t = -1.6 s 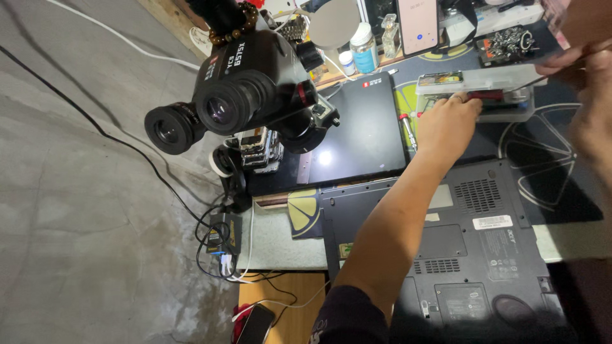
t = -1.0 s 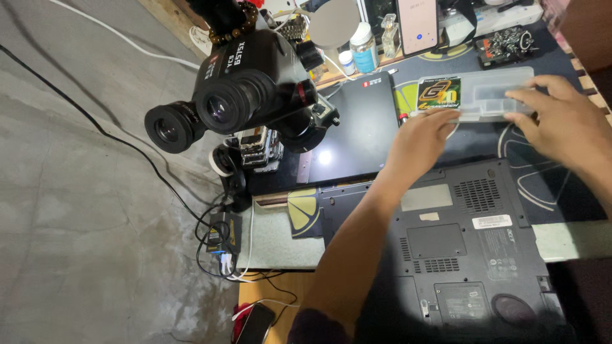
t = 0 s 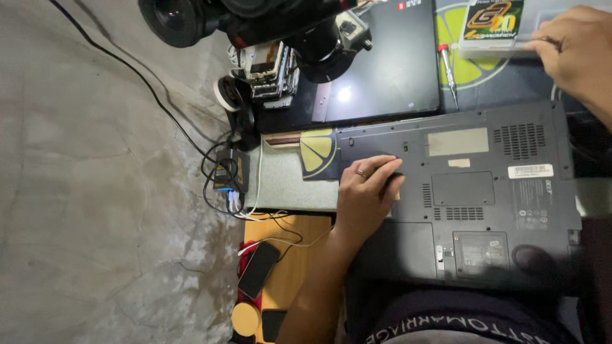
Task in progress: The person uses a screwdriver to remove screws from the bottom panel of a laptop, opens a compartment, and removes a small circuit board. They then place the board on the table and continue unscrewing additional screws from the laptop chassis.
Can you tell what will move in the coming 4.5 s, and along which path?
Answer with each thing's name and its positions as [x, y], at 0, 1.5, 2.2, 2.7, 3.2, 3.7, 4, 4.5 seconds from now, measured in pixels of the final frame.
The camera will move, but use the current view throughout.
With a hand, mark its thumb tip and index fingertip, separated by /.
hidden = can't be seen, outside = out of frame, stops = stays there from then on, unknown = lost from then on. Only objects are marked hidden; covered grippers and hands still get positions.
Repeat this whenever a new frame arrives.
clear plastic tool box: [531, 27] [520, 38] stops
thin metal pry tool: [553, 42] [546, 218] [536, 206] [504, 261] [507, 227] [560, 179] [540, 164] [506, 139]
small rectangular compartment cover: [463, 189] [463, 189] [463, 189] [463, 189] [463, 189] [465, 177] [455, 166] [455, 166]
left hand: [402, 178]/[399, 163] [448, 206]/[441, 178] [447, 210]/[442, 174] [450, 210]/[443, 174] [456, 213]/[442, 178] [455, 197]/[443, 175] [447, 181]/[438, 169] [448, 194]/[428, 149]
right hand: [535, 43]/[543, 42] [552, 215]/[534, 221] [523, 215]/[517, 212] [502, 270]/[500, 255] [521, 259]/[512, 239] [562, 201]/[549, 190] [521, 178]/[516, 162] [485, 150]/[487, 156]

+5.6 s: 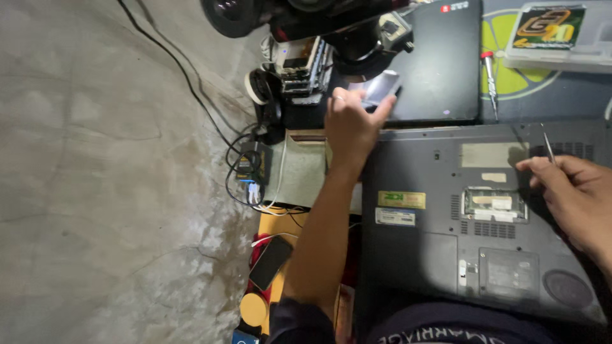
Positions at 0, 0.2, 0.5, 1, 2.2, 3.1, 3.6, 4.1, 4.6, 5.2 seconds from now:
thin metal pry tool: [550, 151] [547, 148] [551, 154] hidden [546, 240] [545, 237] [542, 239] [558, 235] [561, 205] [560, 229]
left hand: [394, 99]/[364, 96] [394, 95]/[358, 90] [441, 178]/[439, 171] [460, 232]/[457, 206] [445, 199]/[463, 197] [438, 192]/[463, 200] [440, 196]/[461, 200] [432, 191]/[448, 196] [451, 207]/[452, 184] [483, 248]/[461, 198]
right hand: [535, 163]/[522, 172] [534, 162]/[521, 170] [536, 167]/[522, 167] outside/[588, 243] [562, 242]/[519, 207] [560, 244]/[517, 209] [560, 243]/[520, 211] [543, 226]/[548, 198] [550, 212]/[553, 171] [538, 248]/[537, 206]

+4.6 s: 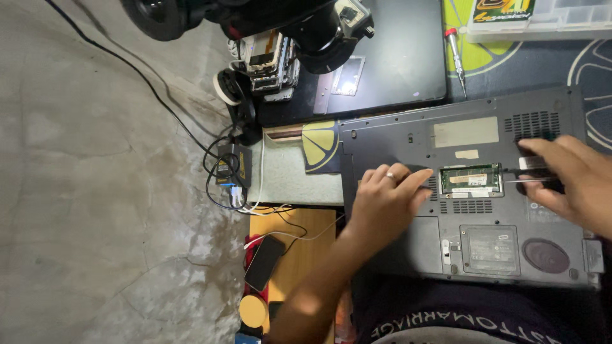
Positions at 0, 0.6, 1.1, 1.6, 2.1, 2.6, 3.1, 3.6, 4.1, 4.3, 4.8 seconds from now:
thin metal pry tool: [537, 180] [538, 202] [538, 195] [541, 207] [545, 219] [533, 226] [513, 208] [584, 191] [536, 113] [515, 78] [509, 77]
green RAM circuit board: [470, 179] [471, 182] [469, 173] [390, 155] [313, 84] stops
left hand: [428, 193]/[426, 171] [462, 231]/[438, 183] [457, 214]/[439, 172] [372, 163]/[359, 149] [311, 90]/[309, 81] [345, 126]/[337, 110] [446, 212]/[447, 187] [375, 247]/[354, 216] [369, 261]/[370, 249] [368, 262]/[369, 247] [374, 262]/[346, 231]
right hand: [528, 187]/[527, 147] [518, 224]/[514, 182] [518, 218]/[513, 181] [513, 211]/[513, 190] [545, 222]/[548, 200] [538, 224]/[528, 203] [524, 216]/[501, 182] [585, 208]/[573, 202] [521, 101]/[526, 95] [505, 78]/[510, 72] [452, 67]/[464, 53]

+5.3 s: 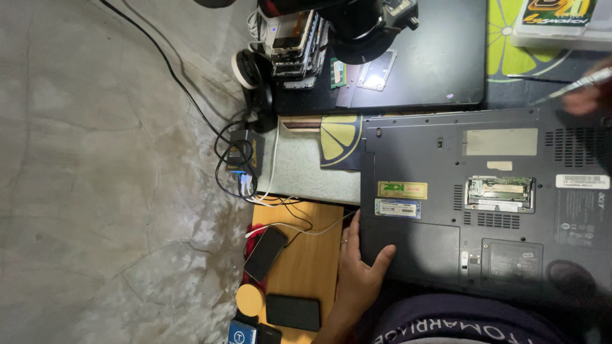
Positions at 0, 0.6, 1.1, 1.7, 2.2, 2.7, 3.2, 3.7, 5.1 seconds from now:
silver screwdriver with red cap: [579, 84] [533, 143] [485, 151] [465, 147] [462, 139] [457, 145] [450, 142] [454, 146] [514, 146]
left hand: [394, 247]/[359, 210] [432, 211]/[385, 163] [432, 210]/[383, 161] [433, 209]/[385, 160] [464, 160]/[458, 150] [443, 159]/[452, 130] [429, 152]/[443, 115] [424, 146]/[441, 119] [440, 153]/[456, 132]
right hand: [577, 79]/[570, 88] [522, 154]/[545, 126] [474, 166]/[482, 136] [470, 164]/[465, 145] [465, 162]/[466, 144] [474, 165]/[470, 141] [473, 160]/[456, 138] [465, 160]/[462, 146] [499, 167]/[515, 120]

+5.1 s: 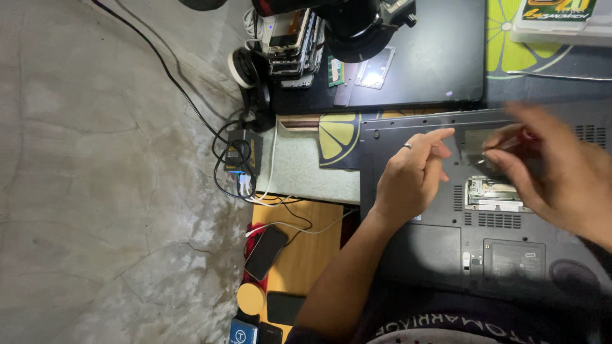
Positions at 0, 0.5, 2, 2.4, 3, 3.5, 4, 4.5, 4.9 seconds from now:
silver screwdriver with red cap: [507, 145] [467, 152] [463, 155] [494, 151] [499, 179] [500, 174] [500, 178] [501, 177] [480, 188]
left hand: [434, 153]/[450, 132] [438, 158]/[453, 134] [447, 174]/[446, 148] [445, 176]/[446, 151] [454, 177]/[454, 168] [371, 80]/[369, 77] [354, 39]/[349, 42] [381, 84]/[374, 89] [449, 181]/[453, 177]
right hand: [493, 166]/[508, 119] [470, 172]/[470, 142] [464, 168]/[464, 142] [485, 166]/[495, 139] [510, 187]/[513, 175] [510, 179]/[514, 172] [508, 188]/[515, 176] [511, 189]/[515, 175] [490, 209]/[493, 189]

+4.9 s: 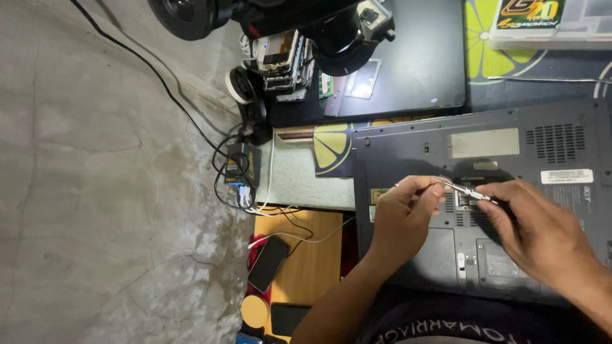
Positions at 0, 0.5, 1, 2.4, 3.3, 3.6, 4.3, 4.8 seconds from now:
silver screwdriver with red cap: [472, 193] [460, 174] [463, 174] [468, 204] [516, 139] [479, 106] [440, 107] [434, 110]
left hand: [439, 187]/[444, 182] [422, 191]/[416, 183] [426, 194]/[417, 183] [445, 200]/[445, 194] [440, 189]/[425, 166] [440, 192]/[430, 162] stops
right hand: [483, 212]/[485, 193] [477, 186]/[480, 175] [476, 188]/[484, 177] [479, 213]/[474, 206] [511, 137]/[528, 118] [470, 113]/[483, 88] [440, 128]/[463, 107] [446, 121]/[442, 113]

